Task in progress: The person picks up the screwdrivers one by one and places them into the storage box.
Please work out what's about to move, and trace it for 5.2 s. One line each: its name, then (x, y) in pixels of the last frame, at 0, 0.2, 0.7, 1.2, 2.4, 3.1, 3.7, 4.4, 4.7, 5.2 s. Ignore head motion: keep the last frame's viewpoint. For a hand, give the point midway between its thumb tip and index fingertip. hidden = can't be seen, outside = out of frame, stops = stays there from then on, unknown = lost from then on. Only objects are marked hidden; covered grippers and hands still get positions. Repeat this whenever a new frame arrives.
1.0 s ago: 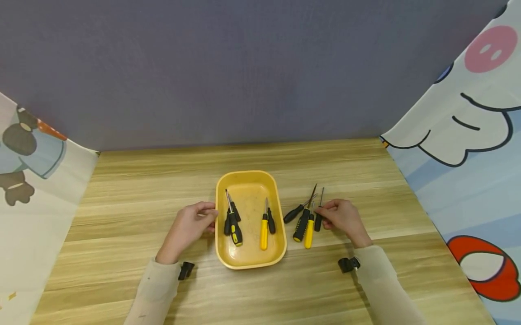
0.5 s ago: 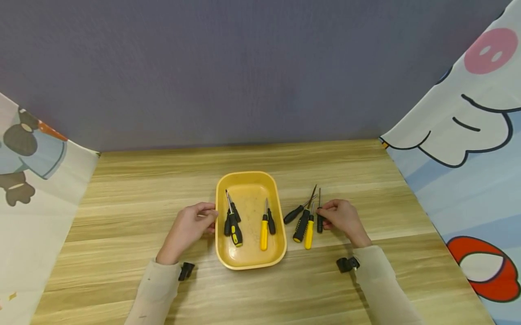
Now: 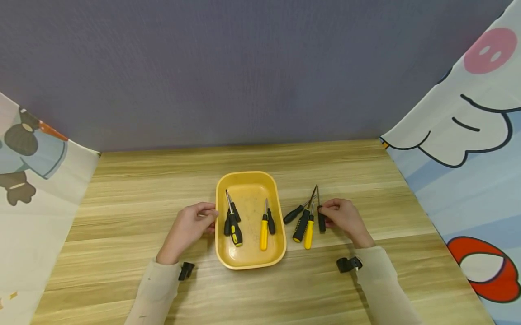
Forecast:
thin black screwdriver: (321, 217) (318, 214) (294, 203) (260, 200) (233, 217) stops
right hand: (324, 209) (321, 207) (296, 197) (259, 193) (236, 203) (270, 199) (307, 214) (316, 225) stops

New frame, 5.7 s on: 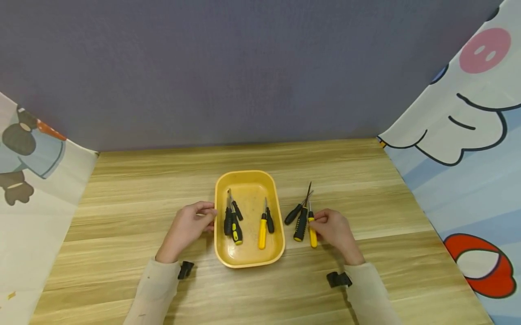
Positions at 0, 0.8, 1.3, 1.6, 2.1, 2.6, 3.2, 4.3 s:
yellow-handled screwdriver: (312, 226) (283, 205) (251, 202) (241, 206) (237, 213) (248, 207) stops
right hand: (315, 223) (282, 198) (249, 194) (239, 198) (234, 201) (238, 198) (270, 196) (308, 217)

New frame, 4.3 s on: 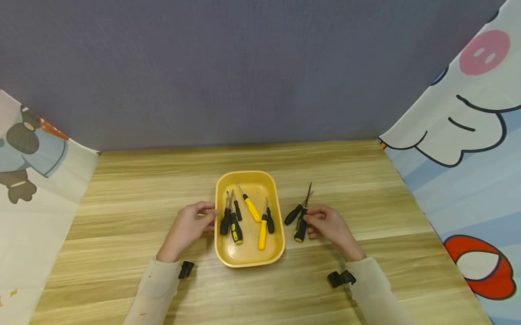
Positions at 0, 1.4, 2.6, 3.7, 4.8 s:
large black screwdriver with yellow-dotted grip: (303, 219) (303, 220) (255, 200) (238, 216) (234, 222)
right hand: (308, 217) (307, 218) (257, 199) (240, 215) (246, 210)

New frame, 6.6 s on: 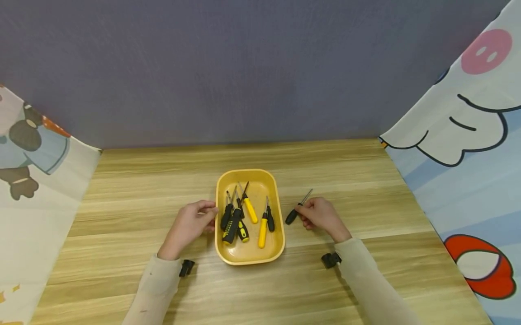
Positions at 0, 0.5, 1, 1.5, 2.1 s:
right hand: (301, 213) (299, 211) (300, 211) (298, 211) (294, 205)

